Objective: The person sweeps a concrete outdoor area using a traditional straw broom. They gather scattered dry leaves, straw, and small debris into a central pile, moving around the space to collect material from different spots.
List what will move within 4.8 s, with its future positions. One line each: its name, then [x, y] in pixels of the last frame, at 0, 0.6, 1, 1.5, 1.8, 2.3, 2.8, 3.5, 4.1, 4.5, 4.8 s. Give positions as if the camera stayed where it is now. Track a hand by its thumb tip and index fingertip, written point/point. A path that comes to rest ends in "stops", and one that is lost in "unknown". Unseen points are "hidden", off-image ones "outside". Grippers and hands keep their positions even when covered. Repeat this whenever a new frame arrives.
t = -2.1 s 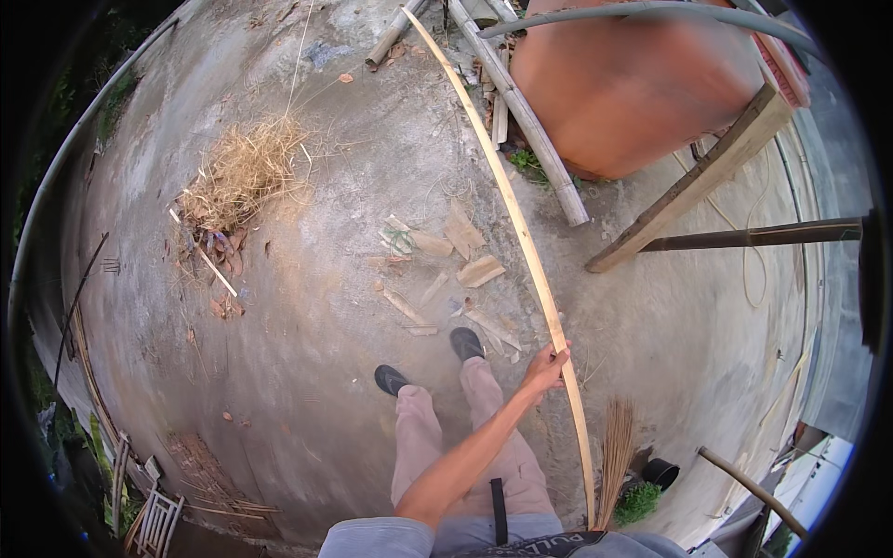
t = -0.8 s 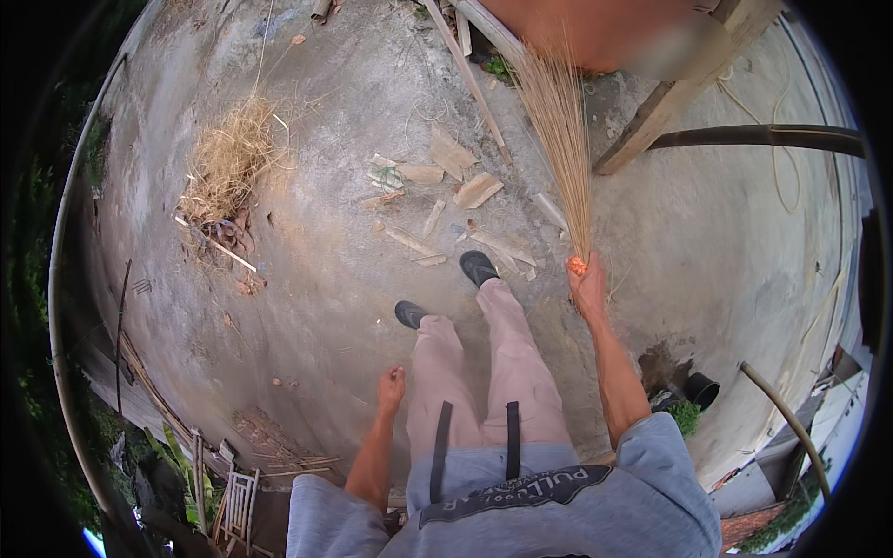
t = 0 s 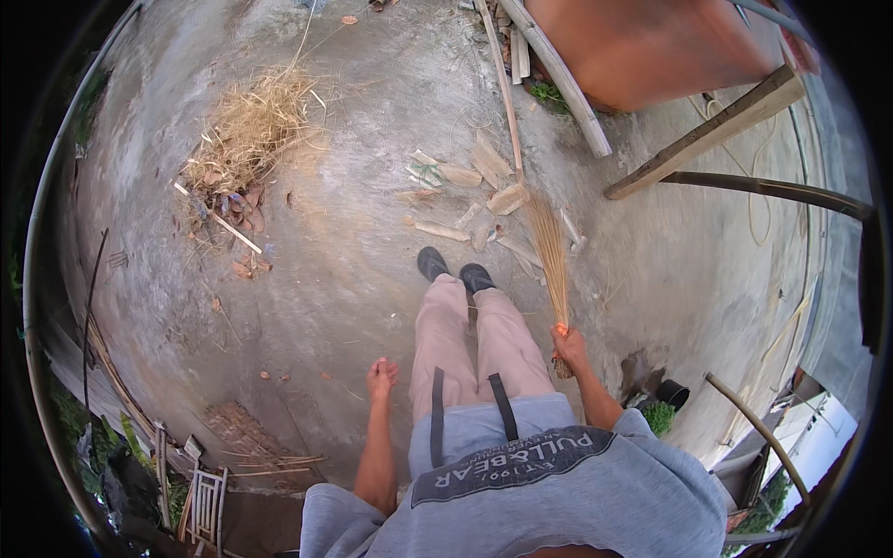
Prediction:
straw broom with orange cloth tie: [554, 276] [457, 207] [364, 234] [351, 211] [347, 195] [339, 208] [341, 217] [344, 212] [335, 213] [342, 209] [346, 208]
broad corrugated sheet fragment: [490, 159] [490, 159] [490, 159] [478, 160] [456, 170] [440, 170] [413, 164] [414, 156] [395, 165] [394, 174] [397, 178]
left hand: [385, 359]/[388, 359] [441, 280]/[437, 284] [398, 243]/[388, 247] [382, 221]/[369, 225] [376, 206]/[366, 211] [355, 204]/[341, 205] [351, 213]/[339, 208] [355, 210]/[344, 203] [346, 216]/[336, 206] [353, 212]/[344, 201] [356, 210]/[347, 198]
right hand: [552, 329]/[560, 336] [483, 282]/[501, 273] [496, 184]/[503, 183] [483, 171]/[496, 160] [466, 178]/[466, 163] [459, 178]/[456, 162] [423, 170]/[425, 152] [419, 160]/[422, 141] [401, 171]/[399, 153] [401, 176]/[396, 161] [406, 181]/[404, 165]

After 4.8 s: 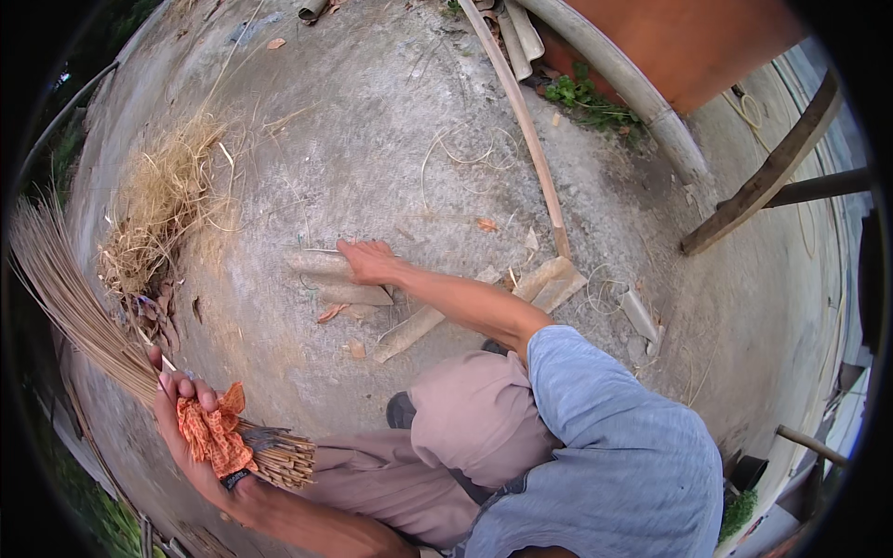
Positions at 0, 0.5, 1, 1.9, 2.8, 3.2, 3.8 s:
straw broom with orange cloth tie: [139, 377] [145, 349] [141, 373] [188, 352] [163, 229] [241, 234] [224, 225]
broad corrugated sheet fragment: [332, 273] [596, 190] [614, 141] [614, 141] [614, 141] [614, 141] hidden
short ridged sheet fragment: [550, 283] [550, 283] [525, 298] hidden [435, 304] [484, 311] [622, 143]
long narrow sheet fragment: [412, 331] [412, 331] [412, 331] [438, 318] [458, 318] [501, 320] [625, 150]
left hand: [157, 381]/[152, 347] [173, 352]/[172, 317] [166, 364]/[172, 327] [189, 351]/[199, 355] [182, 243]/[174, 248] [251, 259]/[253, 268] [241, 247]/[242, 257]
right hand: [353, 277]/[349, 247] [605, 190]/[599, 189] [539, 294]/[532, 258] [436, 351]/[421, 321] [456, 321]/[434, 296] [498, 323]/[488, 290] [629, 183]/[628, 187]

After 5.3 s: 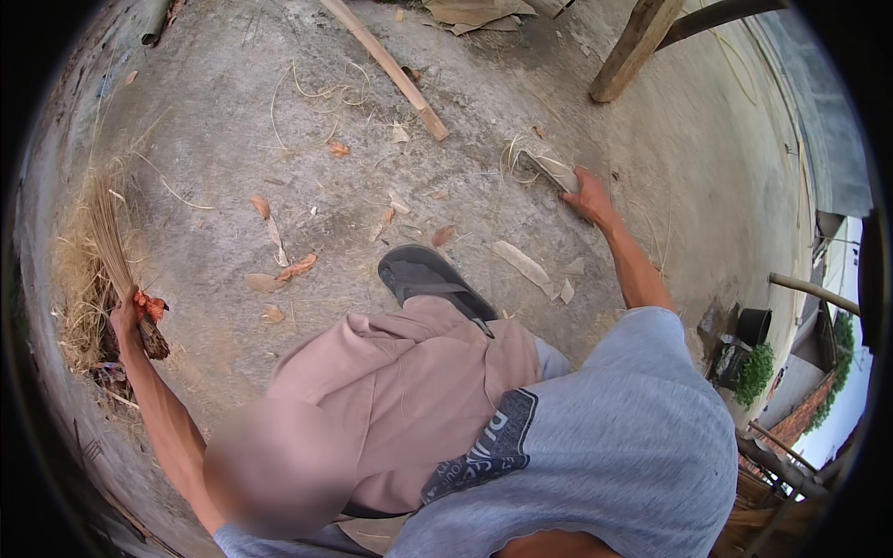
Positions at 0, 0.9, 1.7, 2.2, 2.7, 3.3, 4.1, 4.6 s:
straw broom with orange cloth tie: [117, 268] [123, 257] [127, 251] [107, 271] [133, 248] [125, 248] [126, 263] [118, 281]
small curved sheet fragment: [554, 173] [525, 264] [591, 246] [552, 244] [519, 286] [608, 204] [532, 88] [462, 22]
long pointed sheet fragment: [523, 265] [516, 282] [570, 267] [540, 264] [508, 294] [598, 212] [524, 95] [488, 17]
left hand: [132, 286]/[135, 296] [141, 268]/[145, 280] [141, 267]/[145, 280] [133, 275]/[137, 287] [146, 266]/[150, 280] [138, 274]/[142, 285] [142, 285]/[143, 293] [133, 292]/[137, 299]
right hand: [557, 197]/[569, 170] [530, 287]/[538, 263] [567, 268]/[592, 262] [550, 277]/[566, 257] [528, 309]/[532, 280] [589, 195]/[597, 202] [535, 75]/[526, 80] [353, 133]/[354, 127]

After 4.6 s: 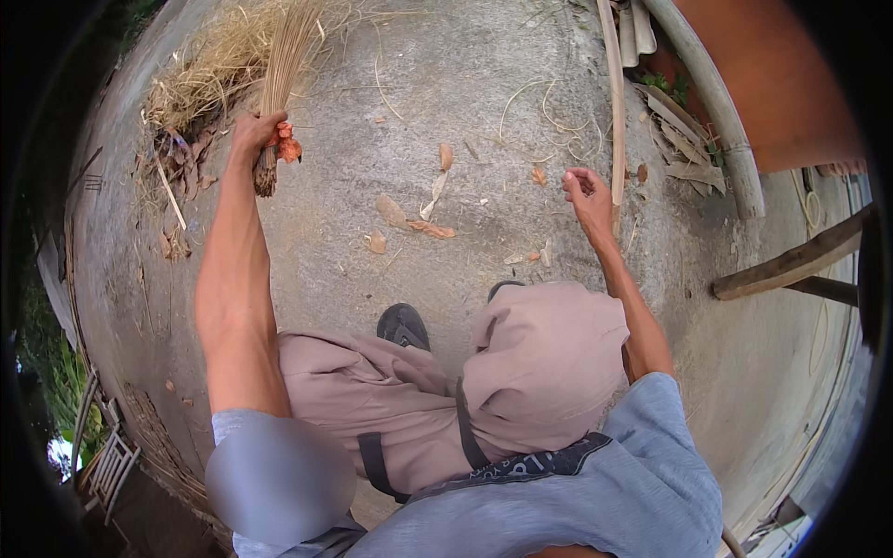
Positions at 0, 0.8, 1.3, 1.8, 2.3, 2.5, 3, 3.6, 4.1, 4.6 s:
straw broom with orange cloth tie: [276, 95] [263, 110] [273, 109] [285, 98] [289, 93] [292, 88] [304, 78] [282, 85] [300, 79] [290, 83]
left hand: [282, 116]/[278, 124] [274, 127]/[266, 132] [283, 125]/[274, 131] [295, 118]/[286, 124] [290, 119]/[285, 125] [291, 119]/[288, 123] [303, 105]/[300, 108] [289, 110]/[285, 115] [302, 102]/[295, 114] [295, 105]/[291, 113]
right hand: [563, 178]/[563, 172] [393, 214]/[397, 202] [389, 248]/[379, 236] [432, 230]/[435, 211] [447, 200]/[444, 186] [453, 200]/[455, 186] [639, 168]/[639, 175] [578, 209]/[586, 193] [542, 266]/[552, 251] [704, 166]/[708, 170]

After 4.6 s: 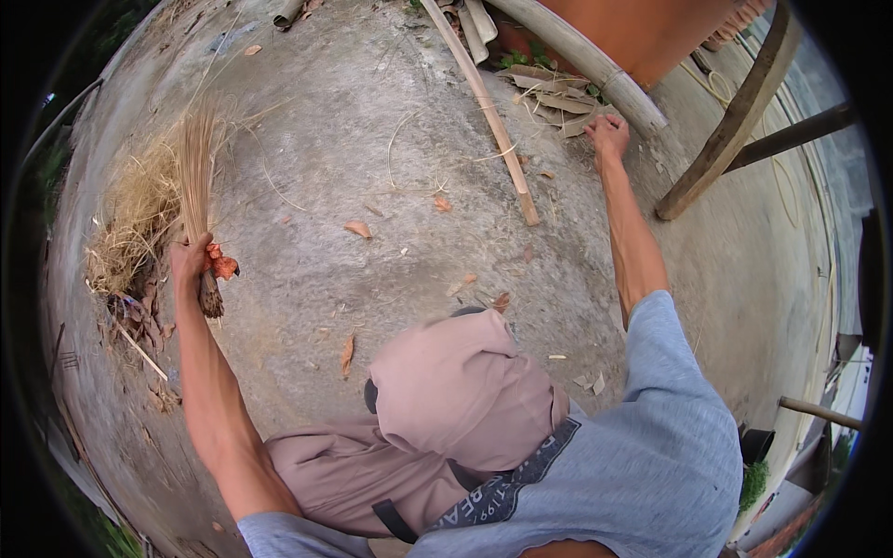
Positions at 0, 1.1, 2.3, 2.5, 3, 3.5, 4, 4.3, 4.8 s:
straw broom with orange cloth tie: [197, 213] [542, 121] [676, 214] [699, 222] [471, 241] [430, 234] [423, 212] [411, 217] [440, 240]
left hand: [209, 232]/[208, 240] [433, 193]/[411, 187] [316, 201]/[310, 202] [344, 183]/[339, 183] [304, 196]/[301, 196] [284, 209]/[283, 212] [297, 194]/[285, 188] [274, 126]/[304, 145] [235, 159]/[247, 167]
right hand: [591, 116]/[597, 117] [571, 173]/[576, 149] [736, 251]/[725, 221] [723, 257]/[723, 236] [546, 298]/[542, 258] [481, 278]/[481, 239] [479, 281]/[479, 240] [491, 292]/[488, 246] [530, 316]/[525, 271]

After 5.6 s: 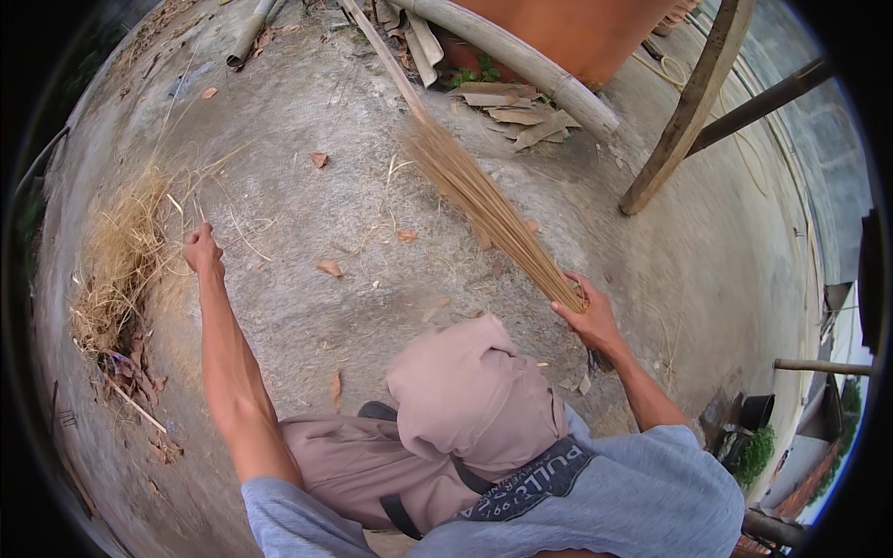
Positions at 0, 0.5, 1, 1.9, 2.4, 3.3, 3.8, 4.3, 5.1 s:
straw broom with orange cloth tie: [509, 234] [488, 260] [429, 264] [437, 222] [398, 263] [465, 228] [380, 208] [485, 156] [407, 213]
long wooden slat: [412, 100] [412, 100] [412, 100] [412, 100] [412, 100] [412, 100] [376, 81] [430, 61] [438, 113]
left hand: [212, 219]/[215, 230] [249, 240]/[226, 241] [248, 228]/[216, 224] [230, 217]/[200, 219] [209, 232]/[190, 221] [238, 230]/[235, 223] [231, 239]/[233, 235] [240, 231]/[242, 229] [214, 245]/[215, 240]
right hand: [558, 306]/[569, 278] [524, 329]/[532, 308] [506, 328]/[508, 302] [481, 299]/[482, 272] [444, 315]/[440, 291] [502, 305]/[514, 294] [439, 238]/[444, 219] [528, 206]/[537, 192] [459, 258]/[463, 236]

